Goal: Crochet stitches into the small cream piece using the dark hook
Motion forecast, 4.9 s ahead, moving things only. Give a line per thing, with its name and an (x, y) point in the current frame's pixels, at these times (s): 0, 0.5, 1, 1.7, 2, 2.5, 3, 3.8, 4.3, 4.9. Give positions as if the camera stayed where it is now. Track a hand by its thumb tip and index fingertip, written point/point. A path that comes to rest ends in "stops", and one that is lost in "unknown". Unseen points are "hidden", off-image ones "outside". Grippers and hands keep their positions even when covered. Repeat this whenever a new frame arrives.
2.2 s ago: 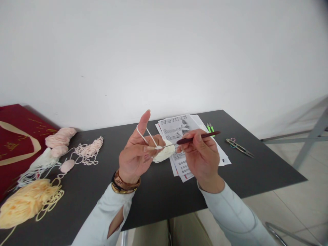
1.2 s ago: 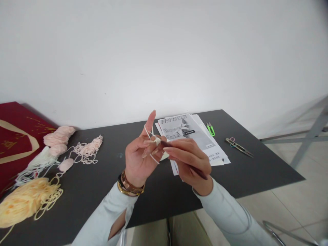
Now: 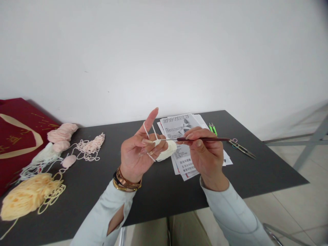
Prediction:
dark red crochet hook: (197, 139) (184, 134) (190, 140) (192, 139) (191, 137) (191, 134) (185, 133) (189, 134) (184, 154) (191, 146)
small cream crochet piece: (156, 142) (161, 141) (163, 137) (156, 137) (155, 139) (159, 142) (164, 142) (165, 142) (157, 136) (164, 137)
left hand: (153, 141)/(159, 110) (163, 144)/(159, 113) (166, 140)/(159, 114) (152, 139)/(160, 113) (152, 140)/(162, 115) (153, 142)/(163, 120) (161, 144)/(173, 121) (163, 145)/(166, 118) (157, 138)/(164, 116) (168, 141)/(163, 119)
right hand: (196, 140)/(191, 138) (188, 130)/(182, 131) (182, 139)/(180, 133) (189, 138)/(186, 134) (192, 136)/(188, 132) (194, 130)/(188, 130) (189, 129)/(181, 130) (192, 129)/(184, 130) (178, 155)/(174, 149) (182, 144)/(179, 137)

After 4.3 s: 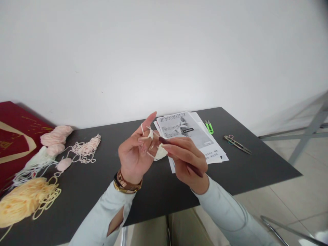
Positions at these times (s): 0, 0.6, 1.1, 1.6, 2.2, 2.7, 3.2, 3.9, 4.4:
dark red crochet hook: (177, 152) (185, 144) (177, 138) (183, 137) (188, 137) (192, 138) (198, 150) (171, 164) (188, 154)
small cream crochet piece: (150, 135) (157, 136) (152, 138) (160, 142) (158, 153) (158, 154) (156, 147) (153, 137) (152, 139)
left hand: (150, 137)/(157, 115) (161, 140)/(156, 118) (149, 142)/(157, 115) (148, 150)/(167, 126) (149, 155)/(171, 132) (151, 154)/(174, 133) (150, 147)/(166, 124) (154, 137)/(149, 113) (150, 139)/(154, 117)
right hand: (172, 153)/(166, 147) (176, 142)/(172, 136) (177, 140)/(171, 135) (186, 133)/(178, 136) (192, 132)/(183, 138) (195, 136)/(186, 139) (194, 152)/(183, 149) (164, 163)/(156, 159) (181, 152)/(175, 147)

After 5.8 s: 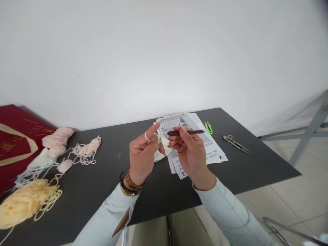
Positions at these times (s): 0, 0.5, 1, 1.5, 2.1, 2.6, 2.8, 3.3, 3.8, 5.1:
dark red crochet hook: (182, 133) (178, 152) (180, 138) (184, 137) (186, 140) (180, 134) (181, 133) (182, 131) (179, 133) (184, 133)
small cream crochet piece: (159, 137) (152, 135) (151, 139) (149, 142) (148, 146) (151, 144) (152, 141) (156, 136) (157, 145) (160, 139)
left hand: (161, 140)/(158, 124) (148, 137)/(152, 116) (146, 141)/(157, 121) (144, 144)/(157, 123) (144, 148)/(159, 128) (144, 142)/(155, 139) (155, 147)/(163, 135) (160, 138)/(162, 127) (149, 152)/(144, 160) (164, 140)/(160, 119)
right hand: (181, 128)/(174, 128) (168, 149)/(166, 144) (179, 136)/(175, 131) (183, 136)/(179, 133) (186, 140)/(182, 139) (183, 131)/(177, 132) (182, 130)/(176, 131) (181, 128)/(176, 129) (180, 128)/(177, 131) (184, 128)/(179, 129)

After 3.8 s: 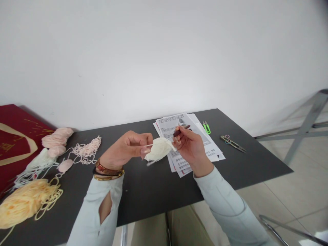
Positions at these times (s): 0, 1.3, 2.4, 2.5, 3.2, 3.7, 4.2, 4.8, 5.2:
dark red crochet hook: (179, 132) (184, 131) (183, 132) (183, 132) (184, 133) (186, 134) stops
small cream crochet piece: (159, 142) (161, 137) (158, 135) (157, 136) (157, 137) (157, 141) (157, 142) (158, 144) (158, 145)
left hand: (152, 149)/(146, 157) (165, 138)/(161, 118) (161, 135)/(150, 112) (161, 135)/(149, 112) (160, 137)/(150, 112) (161, 141)/(155, 114) (162, 145)/(156, 116) (164, 148)/(160, 118) (163, 148)/(160, 119)
right hand: (180, 126)/(177, 129) (183, 127)/(179, 128) (181, 130)/(178, 128) (181, 131)/(178, 129) (183, 132)/(181, 129) (186, 133)/(183, 132) (186, 131)/(183, 130) (186, 130)/(183, 130) (188, 132)/(185, 132)

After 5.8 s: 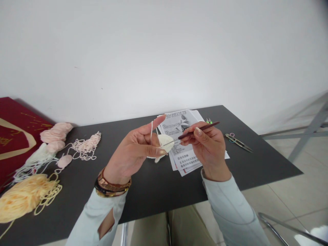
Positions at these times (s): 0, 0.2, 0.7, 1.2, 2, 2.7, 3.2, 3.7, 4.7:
dark red crochet hook: (194, 132) (194, 132) (188, 129) (188, 128) (185, 129) (186, 128) (187, 128) (187, 129) (190, 130)
small cream crochet piece: (161, 147) (162, 147) (168, 137) (168, 133) (164, 138) (163, 140) (164, 141) (163, 142) (163, 144)
left hand: (167, 151)/(166, 118) (168, 151)/(167, 118) (170, 140)/(164, 116) (172, 137)/(168, 118) (171, 140)/(166, 113) (168, 145)/(166, 113) (169, 145)/(167, 113) (169, 147)/(168, 114) (170, 148)/(171, 120)
right hand: (195, 128)/(190, 129) (195, 126)/(190, 129) (188, 124)/(187, 128) (187, 121)/(185, 128) (187, 122)/(180, 127) (188, 124)/(183, 126) (189, 125)/(184, 126) (191, 126)/(187, 127) (191, 122)/(187, 129)

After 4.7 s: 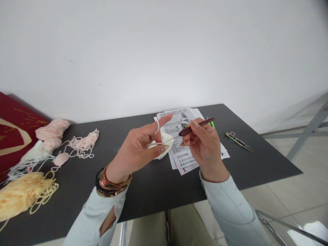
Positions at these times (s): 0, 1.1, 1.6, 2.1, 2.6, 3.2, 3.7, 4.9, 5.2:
dark red crochet hook: (192, 128) (194, 128) (189, 129) (190, 130) (190, 129) (191, 134) (188, 136) (199, 131) (199, 131)
small cream crochet piece: (163, 143) (165, 145) (165, 137) (166, 136) (169, 135) (168, 134) (165, 132) (160, 133) (162, 135)
left hand: (170, 148)/(172, 118) (170, 151)/(172, 118) (172, 143)/(170, 112) (173, 139)/(166, 109) (174, 137)/(164, 110) (169, 131)/(155, 112) (164, 132)/(160, 108) (162, 135)/(155, 105) (164, 138)/(157, 106)
right hand: (192, 121)/(188, 127) (196, 120)/(191, 128) (186, 123)/(188, 130) (189, 123)/(191, 130) (189, 122)/(189, 130) (180, 132)/(180, 132) (180, 136)/(182, 131) (197, 131)/(196, 130) (200, 127)/(196, 126)

